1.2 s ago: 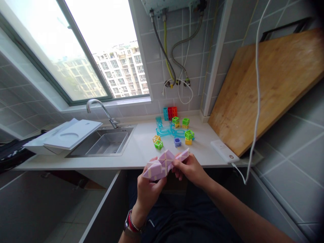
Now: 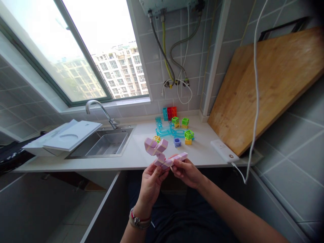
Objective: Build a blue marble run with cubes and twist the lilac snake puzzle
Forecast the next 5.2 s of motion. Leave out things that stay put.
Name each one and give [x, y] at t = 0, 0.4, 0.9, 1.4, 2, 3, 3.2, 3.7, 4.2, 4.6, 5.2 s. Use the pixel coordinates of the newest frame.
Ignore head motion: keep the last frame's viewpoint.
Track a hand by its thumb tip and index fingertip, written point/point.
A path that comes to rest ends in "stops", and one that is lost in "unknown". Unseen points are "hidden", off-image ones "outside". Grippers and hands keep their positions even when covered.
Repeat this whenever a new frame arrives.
lilac snake puzzle: [162, 155] [165, 157] [160, 159] [155, 175] [161, 191] [168, 177] [170, 175] [169, 181] [170, 183] [168, 201] [166, 201]
left hand: [162, 167]/[161, 161] [161, 167]/[163, 165] [163, 170]/[162, 161] [163, 174]/[157, 159] [159, 182]/[155, 167] [158, 175]/[158, 162] [162, 180]/[162, 165] [169, 193]/[168, 172] [161, 185]/[168, 173] [154, 177]/[172, 185] [156, 173]/[173, 183]
right hand: [174, 161]/[170, 162] [172, 166]/[168, 162] [170, 161]/[170, 163] [169, 167]/[169, 168] [172, 188]/[163, 172] [177, 172]/[175, 170] [178, 169]/[176, 168] [176, 181]/[171, 172] [176, 184]/[171, 177] [178, 194]/[168, 183] [180, 190]/[170, 182]

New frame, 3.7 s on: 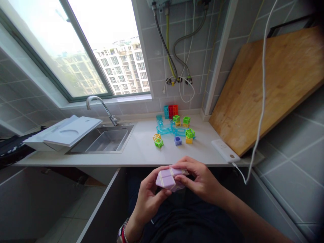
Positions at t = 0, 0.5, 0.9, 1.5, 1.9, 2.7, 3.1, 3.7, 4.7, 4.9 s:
lilac snake puzzle: [170, 179] [171, 181] [168, 200] [166, 199] [166, 195] [173, 180] [174, 184] [168, 183] [175, 172] [176, 157]
left hand: [169, 191]/[169, 170] [162, 183]/[169, 171] [154, 175]/[172, 183] [157, 171]/[173, 181] [158, 168]/[174, 175] [172, 182]/[174, 169] [177, 195]/[178, 177] [170, 194]/[173, 180] [170, 172]/[177, 174] [181, 174]/[189, 180]
right hand: [177, 179]/[171, 170] [177, 182]/[172, 175] [179, 193]/[169, 181] [181, 189]/[171, 180] [181, 184]/[174, 176] [178, 167]/[178, 167] [182, 180]/[186, 178] [176, 184]/[179, 177] [176, 165]/[178, 177] [184, 177]/[186, 187]

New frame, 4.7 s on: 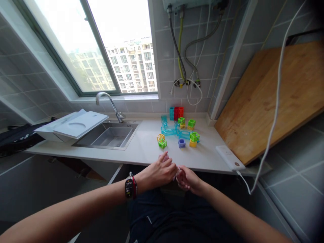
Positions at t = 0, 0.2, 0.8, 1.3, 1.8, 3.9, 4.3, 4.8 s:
lilac snake puzzle: [177, 173] [181, 158] [195, 182] [161, 192] [152, 203] [153, 127] stops
left hand: [173, 173]/[180, 175] [185, 175]/[192, 183] [196, 198]/[203, 181] [145, 196]/[154, 189] [138, 187]/[148, 182] [158, 130]/[161, 131] [155, 130]/[158, 132] [151, 129]/[154, 135]
right hand: [178, 167]/[180, 179] [186, 180]/[187, 190] [198, 195]/[195, 183] [183, 216]/[179, 191] [187, 208]/[183, 196] unknown

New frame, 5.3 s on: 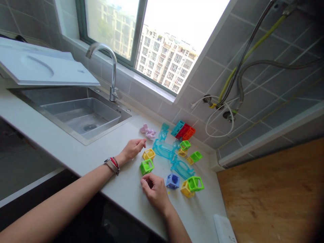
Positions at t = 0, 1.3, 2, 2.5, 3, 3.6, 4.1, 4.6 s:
yellow cube: [149, 155] [149, 155] [149, 155] [149, 155] [149, 155] [149, 155] [149, 155] [148, 147]
green cube: [147, 167] [147, 167] [147, 167] [147, 167] [147, 167] [147, 167] [149, 167] [147, 160]
left hand: [146, 140]/[145, 149] [150, 145]/[148, 152] [152, 153]/[147, 156] [151, 158]/[142, 155] [145, 158]/[137, 157] [150, 143]/[149, 144] [144, 157]/[150, 158] [144, 151]/[146, 151]
right hand: [143, 181]/[142, 184] [144, 181]/[142, 184] [148, 176]/[146, 181] [153, 172]/[150, 178] [154, 172]/[159, 183] [153, 169]/[157, 181] [150, 174]/[154, 165] [151, 172]/[160, 159]

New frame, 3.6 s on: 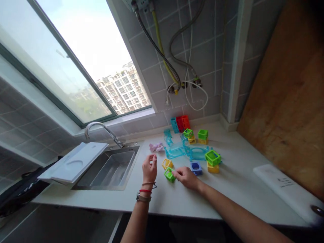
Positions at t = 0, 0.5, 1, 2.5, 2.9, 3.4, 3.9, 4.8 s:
yellow cube: [168, 164] [168, 164] [161, 159] [152, 161] [156, 159] [159, 160] [156, 159] [153, 160]
green cube: [171, 175] [171, 173] [167, 169] [172, 172] [171, 174] stops
green cube: [203, 134] [203, 134] [203, 134] [203, 134] [203, 134] [203, 134] [203, 135] [173, 172]
yellow cube: [202, 141] [202, 141] [202, 141] [202, 141] [202, 141] [202, 141] [202, 142] [174, 185]
left hand: [156, 157]/[158, 157] [163, 168]/[167, 166] [159, 165]/[159, 164] [150, 160]/[153, 159] [153, 161]/[154, 160] [156, 161]/[156, 161] [156, 162]/[154, 161] [146, 161]/[150, 160]
right hand: [172, 173]/[181, 179] [172, 178]/[171, 169] [173, 176]/[173, 161] [176, 178]/[169, 169] [175, 182]/[167, 170] [182, 128]/[180, 127] [199, 142]/[198, 132] [171, 181]/[169, 163]

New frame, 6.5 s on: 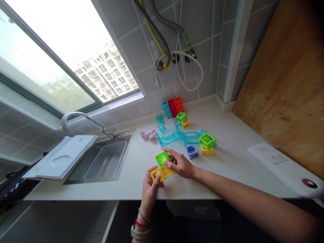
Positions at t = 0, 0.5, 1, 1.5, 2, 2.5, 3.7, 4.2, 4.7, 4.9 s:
yellow cube: [157, 175] [156, 176] [157, 176] [160, 179] [156, 179] [145, 180] [145, 180] [145, 180] [141, 177] [138, 160]
green cube: [163, 159] [163, 160] [163, 160] [167, 165] [172, 154] [169, 148] [166, 172] [164, 176] [165, 165] [166, 166]
yellow cube: [167, 171] [167, 172] [167, 172] [171, 176] [168, 175] [147, 169] [145, 168] [145, 169] [141, 167] [137, 150]
left hand: [159, 175]/[157, 168] [159, 173]/[158, 169] [161, 172]/[159, 168] [167, 178]/[162, 170] [163, 180]/[158, 171] [142, 175]/[145, 170] [138, 173]/[144, 170] [139, 173]/[144, 170] [134, 172]/[139, 166] [130, 156]/[135, 149]
right hand: [165, 164]/[162, 149] [165, 165]/[161, 151] [165, 164]/[162, 152] [166, 162]/[162, 151] [172, 147]/[167, 150] [173, 147]/[170, 144] [167, 171]/[164, 168] [169, 184]/[165, 178] [169, 172]/[164, 167] [167, 174]/[163, 165]

